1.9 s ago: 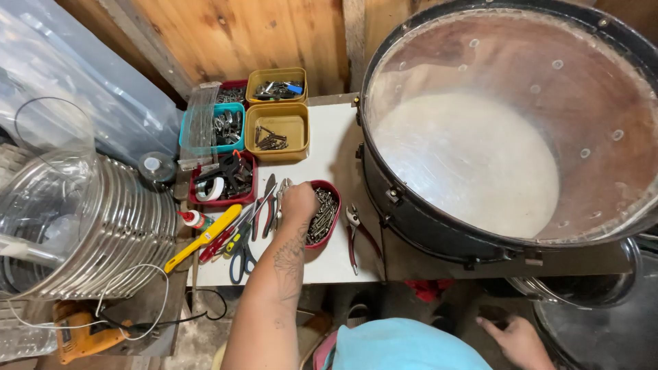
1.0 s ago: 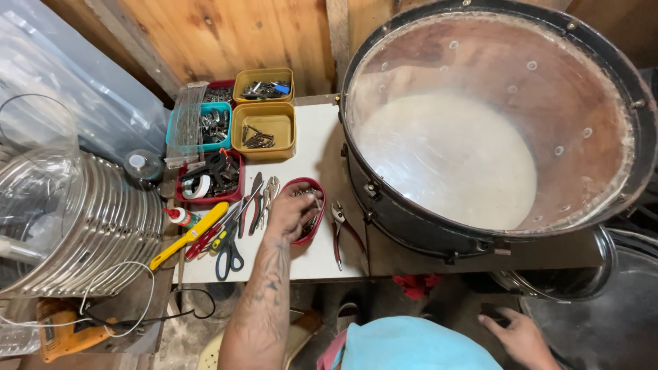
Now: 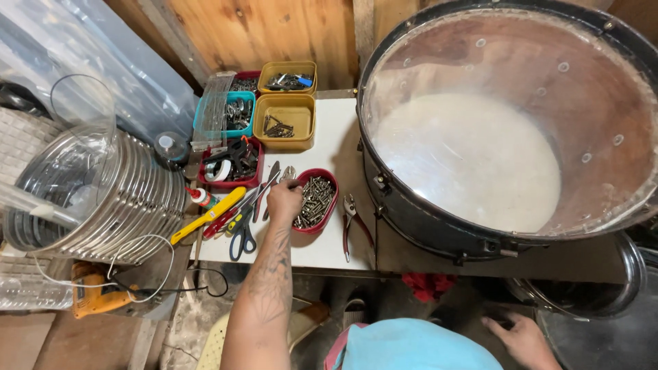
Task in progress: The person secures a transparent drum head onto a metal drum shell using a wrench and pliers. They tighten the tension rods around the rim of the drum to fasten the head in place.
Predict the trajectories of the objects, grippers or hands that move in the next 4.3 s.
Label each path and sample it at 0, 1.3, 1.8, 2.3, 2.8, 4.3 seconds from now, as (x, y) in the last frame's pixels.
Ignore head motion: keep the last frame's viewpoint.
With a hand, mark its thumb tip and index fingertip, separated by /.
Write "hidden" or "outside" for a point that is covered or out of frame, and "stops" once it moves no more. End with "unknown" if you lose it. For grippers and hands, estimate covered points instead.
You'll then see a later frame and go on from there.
small silver combination wrench: hidden (303, 197) (305, 195) (266, 178) (450, 190) (450, 190)
left hand: (298, 187)/(299, 183) (302, 187)/(298, 184) (298, 201)/(294, 207) (283, 188)/(283, 195) (390, 154)/(391, 151) (384, 244)/(376, 233)
right hand: (485, 320)/(489, 314) (492, 322)/(511, 344) (490, 320)/(490, 316) (484, 313)/(493, 313) (483, 315)/(483, 307) (489, 278)/(492, 282)

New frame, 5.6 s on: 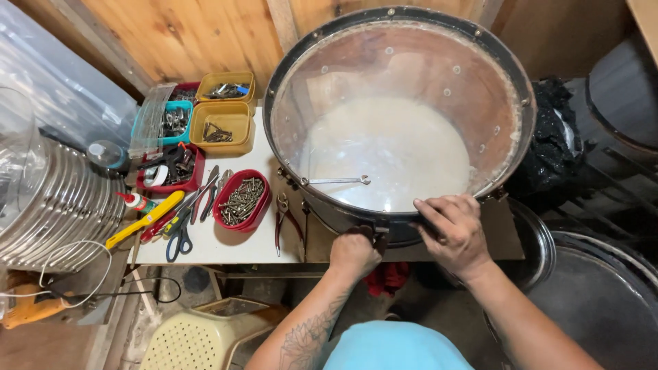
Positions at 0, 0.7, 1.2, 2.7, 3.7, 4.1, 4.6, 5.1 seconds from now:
left hand: (380, 252)/(366, 250) (375, 255)/(367, 248) (377, 254)/(363, 251) (332, 260)/(335, 265) (364, 231)/(363, 222) (371, 223)/(372, 225) (368, 229)/(370, 232) (365, 239)/(372, 231)
right hand: (415, 224)/(415, 204) (405, 216)/(409, 205) (398, 214)/(408, 208) (447, 143)/(461, 131) (344, 30)/(335, 25) (410, 228)/(412, 231) (378, 241)/(382, 246) (375, 237)/(377, 238)

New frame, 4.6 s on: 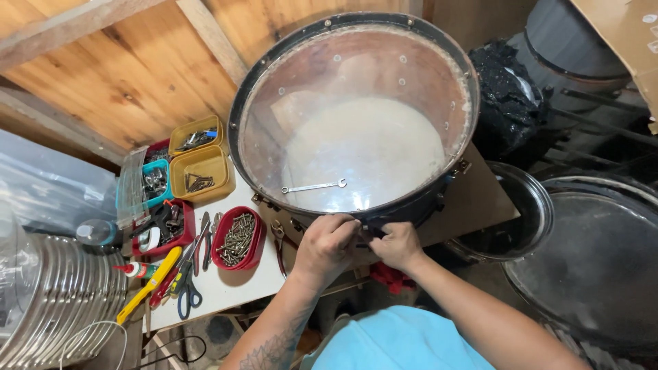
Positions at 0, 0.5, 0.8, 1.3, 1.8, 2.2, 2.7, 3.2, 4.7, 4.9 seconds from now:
left hand: (354, 229)/(356, 231) (356, 239)/(358, 229) (355, 238)/(359, 227) (359, 246)/(359, 225) (343, 243)/(347, 226) (321, 250)/(319, 239) (315, 258)/(312, 246) (308, 265)/(305, 250) (312, 276)/(304, 274) (311, 279)/(304, 271)
right hand: (374, 238)/(379, 241) (371, 235)/(373, 235) (370, 234)/(373, 235) (371, 234)/(373, 234) (370, 236)/(372, 234) (370, 234)/(372, 235) (368, 236)/(375, 235) (363, 231)/(384, 245) stops

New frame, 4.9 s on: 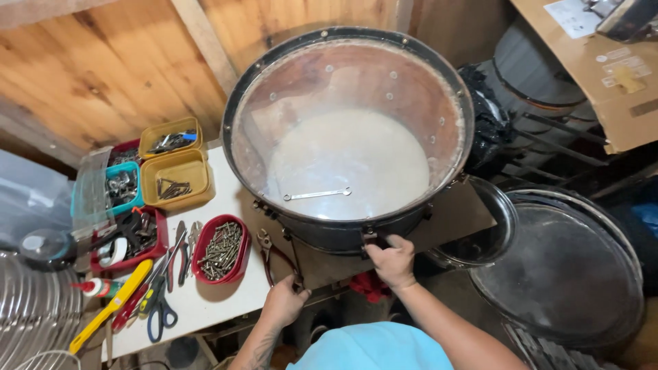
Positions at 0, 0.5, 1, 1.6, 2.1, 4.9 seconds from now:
red-handled slip-joint pliers: (270, 254) (270, 254) (270, 254) (270, 254) (270, 254) (183, 283)
left hand: (309, 292)/(300, 284) (305, 298)/(297, 286) (308, 298)/(299, 287) (312, 281)/(304, 277) (316, 287)/(306, 281) (183, 289)/(174, 282)
right hand: (368, 241)/(380, 254) (368, 241)/(388, 257) (363, 237)/(383, 253) (368, 240)/(376, 256) (374, 240)/(393, 257) unknown

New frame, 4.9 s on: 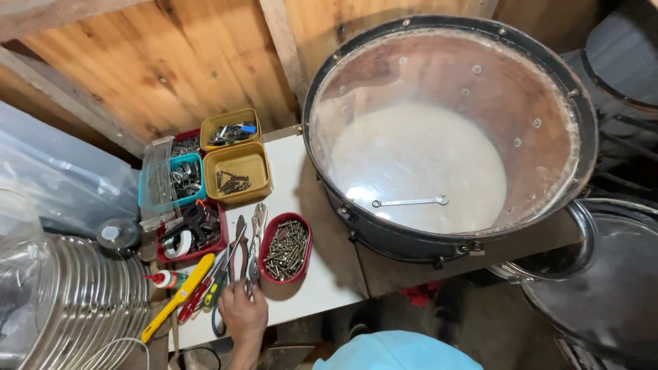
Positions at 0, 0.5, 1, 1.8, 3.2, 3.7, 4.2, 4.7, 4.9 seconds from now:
black drum with transparent head: (446, 142) (446, 142) (446, 142) (444, 136) (475, 129) (472, 120) (456, 118) (446, 131) (443, 139)
red oval tub of screws: (285, 249) (286, 248) (290, 201) hidden (336, 205) stops
left hand: (255, 286)/(245, 279) (272, 274)/(264, 270) (288, 209)/(281, 214) (301, 158)/(293, 170) (393, 226)/(354, 227) (387, 201)/(361, 194) (336, 169)/(322, 167) (312, 154)/(303, 160) (310, 158)/(294, 167)

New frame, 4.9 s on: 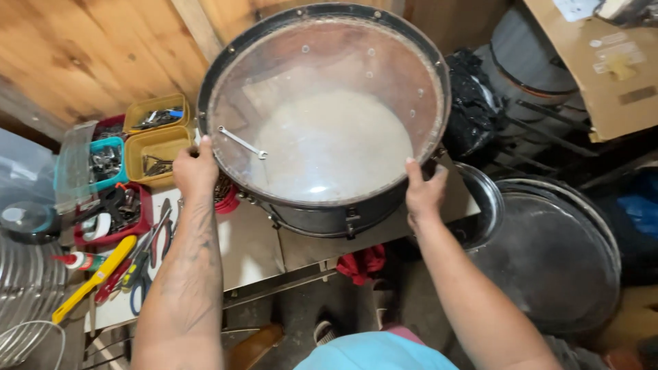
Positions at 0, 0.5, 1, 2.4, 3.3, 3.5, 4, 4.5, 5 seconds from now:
black drum with transparent head: (324, 119) (327, 125) (338, 119) (347, 120) (341, 110) (338, 107) (341, 111) (345, 111) (348, 108)
left hand: (207, 139)/(197, 148) (280, 211)/(251, 213) (305, 200)/(282, 195) (233, 152)/(236, 137) (303, 176)/(281, 182) (268, 172)/(259, 174) (236, 147)/(230, 151) (323, 199)/(321, 185) (331, 193)/(325, 182)
right hand: (409, 158)/(436, 161) (423, 201)/(429, 189) (453, 123)/(444, 125) (387, 210)/(418, 198) (451, 162)/(438, 134) (427, 175)/(415, 144) (397, 196)/(384, 173) (405, 187)/(400, 168) (399, 181)/(403, 168)

